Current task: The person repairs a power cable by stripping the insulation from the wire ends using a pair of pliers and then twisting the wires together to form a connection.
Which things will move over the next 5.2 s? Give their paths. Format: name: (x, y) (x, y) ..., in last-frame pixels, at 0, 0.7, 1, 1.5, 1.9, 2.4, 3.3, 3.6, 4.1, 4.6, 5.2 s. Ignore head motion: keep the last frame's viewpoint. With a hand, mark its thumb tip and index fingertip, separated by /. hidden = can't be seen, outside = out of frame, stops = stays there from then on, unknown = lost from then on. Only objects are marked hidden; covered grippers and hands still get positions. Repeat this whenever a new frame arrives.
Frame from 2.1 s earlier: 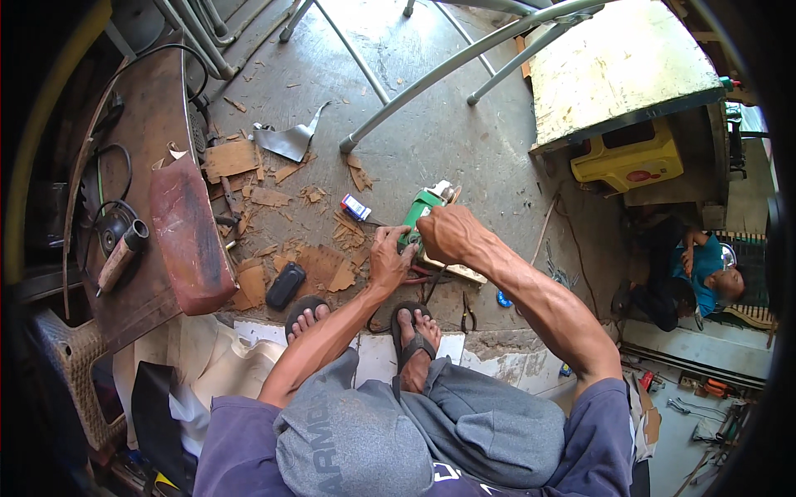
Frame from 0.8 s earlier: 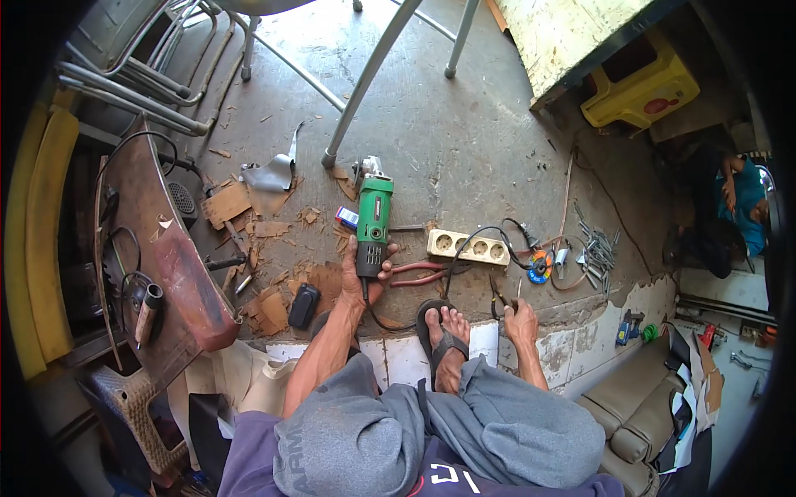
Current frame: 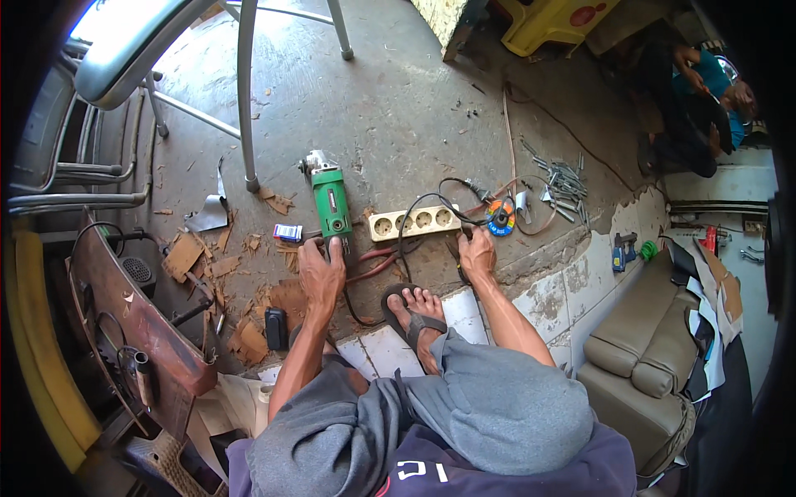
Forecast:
needle-nose pliers: (464, 263) (464, 263) (464, 263) (464, 263) (464, 263) (467, 260) (455, 257) (371, 275) (341, 276) stops
small brass connector piece: hidden hidden (211, 332) (269, 279) (303, 256) (294, 264) (301, 269) (308, 269) (305, 270) (310, 274) (304, 272)
left hand: (336, 243)/(321, 244) (249, 309)/(248, 296) (220, 334)/(215, 313) (264, 295)/(268, 273) (298, 264)/(300, 251) (292, 271)/(295, 260) (302, 275)/(303, 262) (304, 273)/(308, 261) (300, 275)/(306, 263) (307, 277)/(313, 267) (303, 273)/(308, 262)
right hand: (463, 237)/(468, 232) (300, 260)/(299, 252) (222, 330)/(201, 318) (411, 253)/(408, 235) (423, 270)/(426, 269) (467, 271)/(482, 251) (453, 269)/(460, 258) (371, 290)/(383, 271) (340, 287)/(365, 289) (339, 289)/(361, 297) (347, 280)/(365, 297)

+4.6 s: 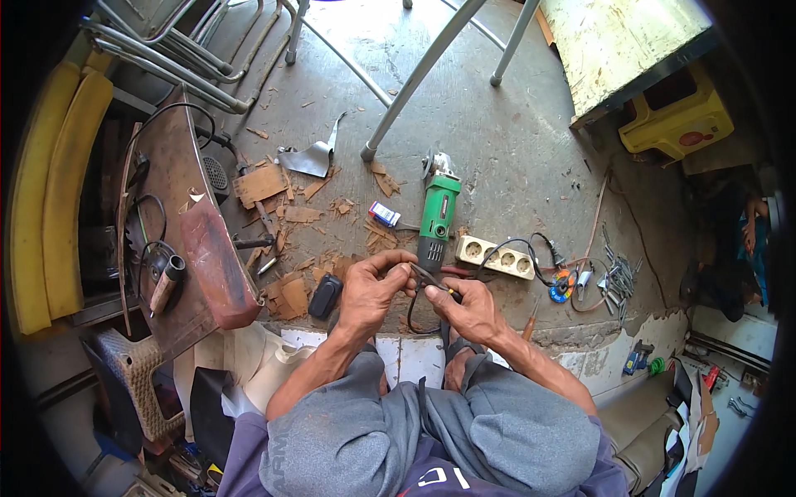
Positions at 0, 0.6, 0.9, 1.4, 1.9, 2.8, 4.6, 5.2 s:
needle-nose pliers: (439, 285) (445, 281) (445, 268) (444, 268) (442, 267) (436, 268) stops
small brass connector piece: (409, 265) (405, 259) (411, 253) (417, 249) (415, 248) (412, 250) stops
left hand: (407, 266)/(413, 259) (406, 260)/(411, 252) (407, 255)/(410, 247) (414, 254)/(417, 246) (414, 250)/(419, 254) (410, 255)/(411, 251) stops
right hand: (429, 290)/(439, 305) (441, 285)/(445, 307) (447, 278)/(459, 271) (442, 277)/(461, 281) (446, 277)/(461, 280) (442, 280)/(452, 281) (430, 288)/(438, 292) (437, 276)/(448, 282)

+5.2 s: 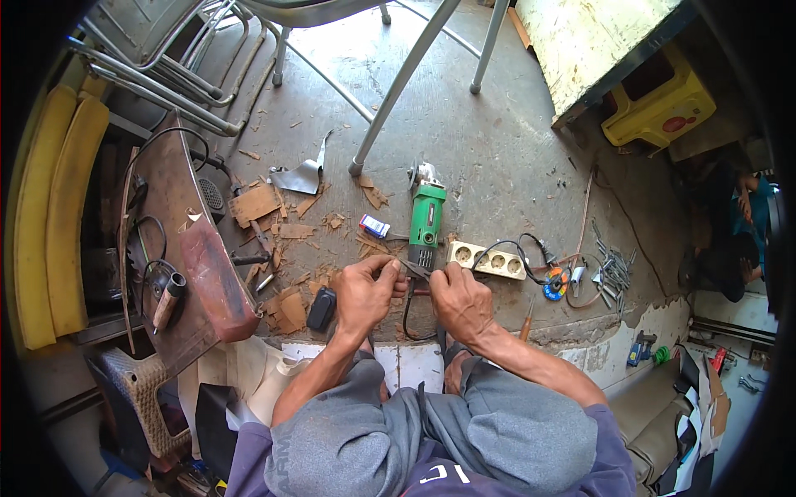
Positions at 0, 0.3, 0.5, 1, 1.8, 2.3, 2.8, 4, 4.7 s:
left hand: (395, 261)/(400, 263) (393, 257)/(399, 252) (392, 258)/(399, 247) (383, 256)/(390, 246) (387, 260)/(390, 251) (390, 261)/(392, 256) (393, 263)/(387, 261) (394, 262)/(389, 262) (395, 260)/(391, 267)
right hand: (428, 282)/(439, 286) (426, 279)/(426, 297) (423, 284)/(418, 298) (420, 288)/(418, 314) (414, 285)/(427, 309) (413, 289)/(425, 309) (415, 287)/(426, 296) stops

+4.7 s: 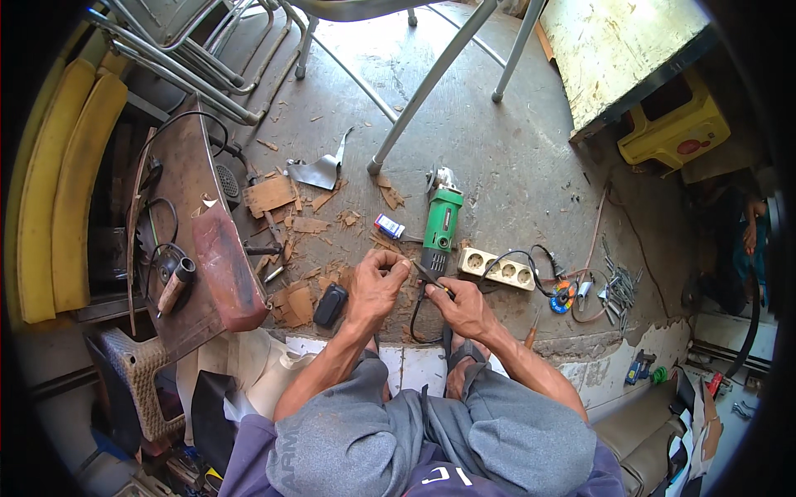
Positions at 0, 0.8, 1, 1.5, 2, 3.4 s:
small brass connector piece: (410, 260) (407, 261) (405, 261) (407, 262) (410, 263) (431, 265)
left hand: (407, 262)/(403, 269) (405, 262)/(399, 267) (403, 262)/(397, 268) (405, 265)/(400, 270) (408, 265)/(404, 268) (423, 266)/(425, 263)
right hand: (429, 289)/(439, 299) (429, 290)/(439, 292) (436, 292)/(443, 293) (437, 292)/(444, 293) (428, 294)/(442, 301) (439, 273)/(436, 262)

